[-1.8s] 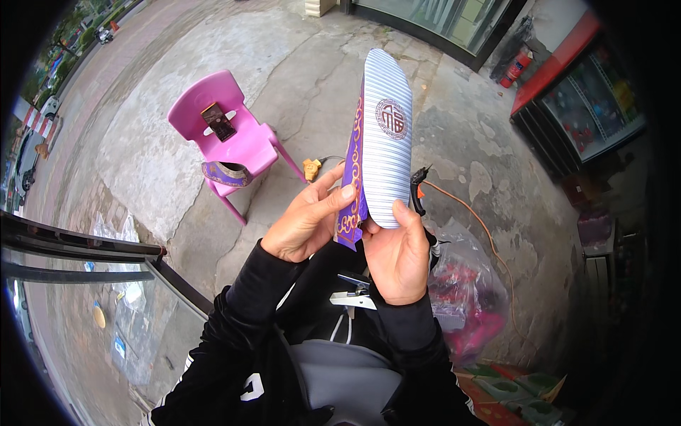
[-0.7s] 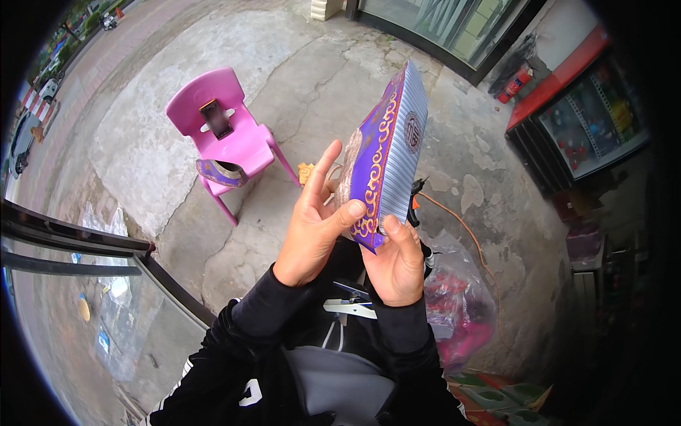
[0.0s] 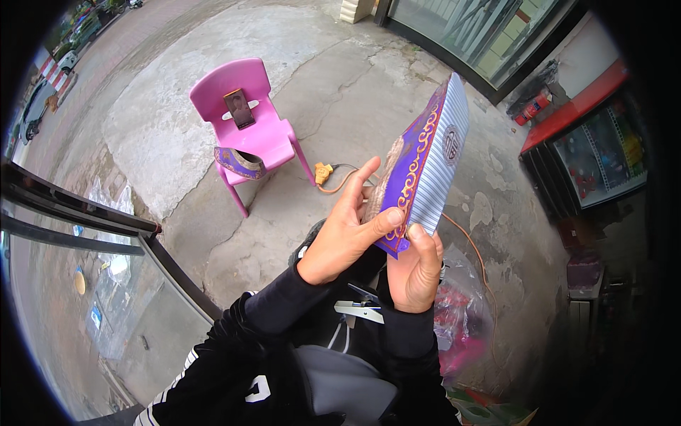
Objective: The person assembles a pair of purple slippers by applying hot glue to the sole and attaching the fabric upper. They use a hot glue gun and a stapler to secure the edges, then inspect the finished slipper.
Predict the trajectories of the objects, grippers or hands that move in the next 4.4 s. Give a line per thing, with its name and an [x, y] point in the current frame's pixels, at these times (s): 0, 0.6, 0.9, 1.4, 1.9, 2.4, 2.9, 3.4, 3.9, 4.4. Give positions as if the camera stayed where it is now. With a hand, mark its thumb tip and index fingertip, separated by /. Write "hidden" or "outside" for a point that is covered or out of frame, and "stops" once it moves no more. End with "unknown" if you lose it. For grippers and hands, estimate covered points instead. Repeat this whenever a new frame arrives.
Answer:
purple paper slipper with striped sole: [419, 165] [461, 157] [461, 157] [444, 156] [432, 161] [422, 168] [416, 166] [401, 170] [397, 172] [412, 169]
left hand: [403, 212]/[377, 164] [406, 210]/[395, 168] [405, 212]/[393, 168] [400, 223]/[391, 176] [386, 232]/[378, 183] [370, 221]/[390, 230] [361, 220]/[376, 226] [372, 208]/[374, 187] [374, 212]/[373, 193] [377, 219]/[384, 199]
right hand: [417, 231]/[409, 199] [407, 239]/[410, 197] [411, 235]/[416, 196] [410, 225]/[406, 197] [427, 224]/[419, 195] [415, 217]/[401, 202] [413, 216]/[395, 202] [413, 211]/[400, 206] [402, 213]/[385, 189] [404, 217]/[388, 196]

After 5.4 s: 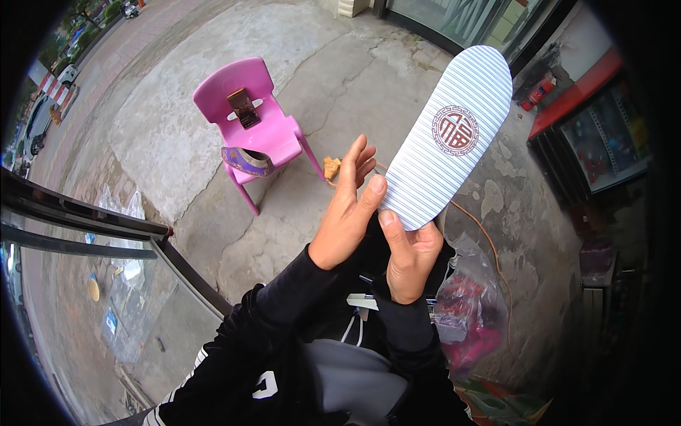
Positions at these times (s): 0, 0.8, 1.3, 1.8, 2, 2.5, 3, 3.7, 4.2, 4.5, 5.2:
purple paper slipper with striped sole: [449, 138] [432, 127] [412, 122] [414, 124] [404, 118] [360, 117] [394, 212] [407, 230] [425, 253] [414, 270] [376, 266]
left hand: [375, 176]/[362, 146] [342, 185]/[375, 145] [352, 180]/[377, 150] [353, 182]/[385, 162] [351, 178]/[381, 161] [315, 196]/[346, 159] [375, 230]/[352, 117] [411, 271]/[408, 191] [422, 291]/[427, 214] [425, 294]/[426, 221] [375, 239]/[371, 214]
right hand: [386, 215]/[391, 192] [374, 220]/[376, 198] [369, 222]/[371, 197] [383, 225]/[372, 196] [376, 226]/[367, 203] [370, 217]/[376, 201] [430, 241]/[427, 232] [437, 265]/[436, 259] [453, 280]/[462, 237] [436, 271]/[442, 241] [411, 254]/[408, 204]

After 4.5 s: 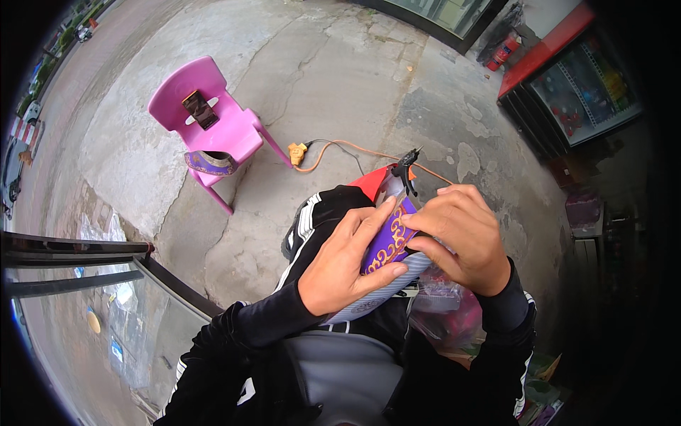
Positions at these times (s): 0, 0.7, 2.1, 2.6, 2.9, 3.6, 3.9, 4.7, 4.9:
purple paper slipper with striped sole: [385, 250] [348, 249] [328, 256] [334, 259] [332, 255] [338, 254] [338, 253] [339, 251] [330, 249]
black hot glue gun: [405, 168] [405, 168] [405, 168] [405, 168] [405, 168] [406, 168] [406, 168] [502, 150] [430, 239]
left hand: [402, 273]/[392, 196] [342, 221]/[336, 196] [335, 245]/[305, 190] [333, 242]/[315, 194] [334, 246]/[311, 193] [331, 243]/[313, 192] [330, 241]/[315, 194] [325, 218]/[329, 212] [307, 210]/[309, 209]
right hand: [409, 248]/[409, 216] [382, 233]/[369, 181] [351, 237]/[348, 215] [351, 246]/[345, 232] [353, 244]/[346, 227] [411, 171]/[419, 162] [403, 192]/[418, 170] [495, 172]/[488, 149] [426, 268]/[426, 242]

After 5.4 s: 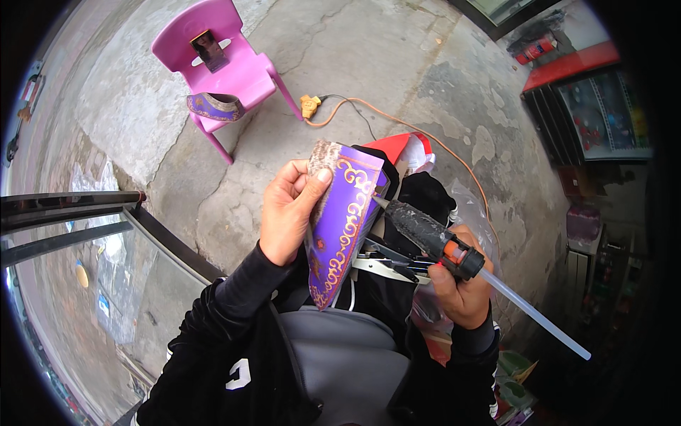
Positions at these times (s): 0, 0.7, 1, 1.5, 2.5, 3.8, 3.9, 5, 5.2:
black hot glue gun: [434, 239] [430, 240] [425, 247] [418, 258] [415, 265] [435, 238] [440, 236] [418, 141] [416, 137]
left hand: [324, 173]/[325, 168] [323, 173]/[325, 169] [323, 172]/[325, 169] [323, 173]/[325, 168] [323, 173]/[325, 169] [318, 172]/[323, 169] [318, 171]/[323, 170] [310, 169]/[323, 170] [311, 168]/[325, 170]
right hand: [422, 269]/[434, 241] [417, 270]/[431, 245] [414, 275]/[428, 251] [410, 284]/[424, 261] [407, 290]/[421, 267] [424, 269]/[434, 240] [429, 268]/[438, 235] [419, 168]/[424, 143] [439, 161]/[437, 150]

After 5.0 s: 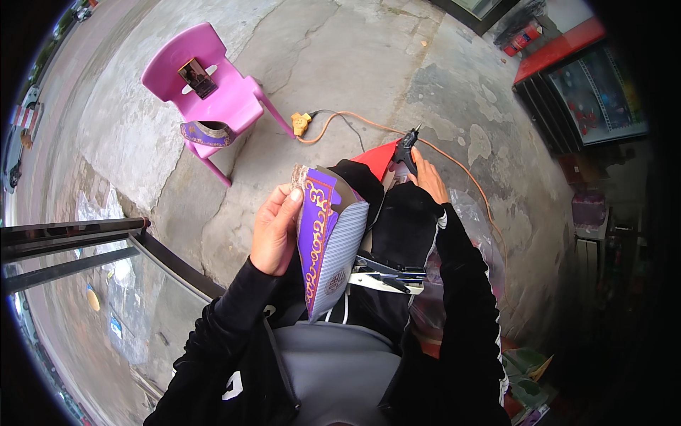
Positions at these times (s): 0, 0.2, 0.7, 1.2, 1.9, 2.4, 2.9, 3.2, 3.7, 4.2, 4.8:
purple paper slipper with striped sole: [330, 236] [330, 236] [330, 239] [321, 241] [308, 247] [310, 246] [309, 248] [313, 251] [311, 252] [313, 250] [353, 209]
black hot glue gun: [405, 149] [382, 148] stops
left hand: [293, 191]/[307, 191] [294, 189]/[309, 190] [311, 198]/[317, 191] [319, 213]/[321, 164] [321, 211]/[306, 187] [326, 212]/[310, 189] [328, 220]/[313, 193] [332, 231]/[316, 201] [336, 232]/[330, 203] [337, 249]/[331, 179] [359, 266]/[330, 170]
right hand: [411, 176]/[414, 150] [425, 169]/[422, 157] [362, 244]/[362, 229] [353, 241]/[352, 219] [337, 240]/[335, 217] [338, 237]/[337, 208] [336, 240]/[340, 200] [336, 245]/[335, 197] [337, 256]/[342, 217] [341, 252]/[337, 228] [373, 239]/[372, 213]

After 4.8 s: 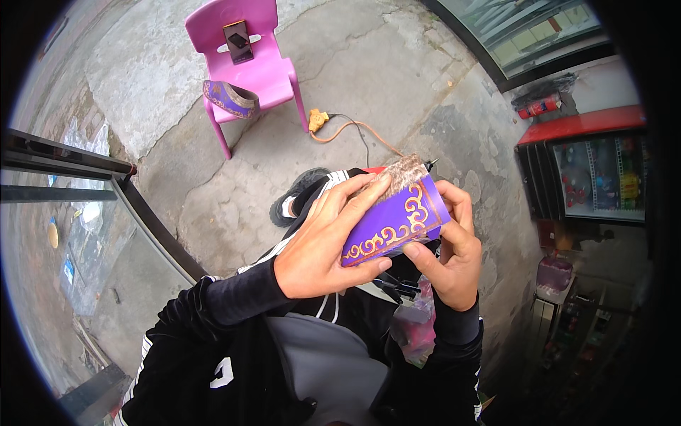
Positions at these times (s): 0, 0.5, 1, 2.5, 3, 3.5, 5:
purple paper slipper with striped sole: [394, 216] [394, 213] [397, 208] [401, 212] [406, 208] [415, 217] [411, 214]
left hand: [381, 269]/[385, 177] [379, 267]/[392, 181] [382, 255]/[400, 186] [387, 258]/[413, 179] [377, 256]/[412, 184] [389, 272]/[433, 200] [392, 253]/[419, 182]
right hand: [404, 247]/[409, 224] [404, 246]/[413, 226] [406, 242]/[417, 215] [403, 252]/[410, 241] [405, 255]/[409, 226] [391, 257]/[430, 181] [417, 238]/[423, 231]

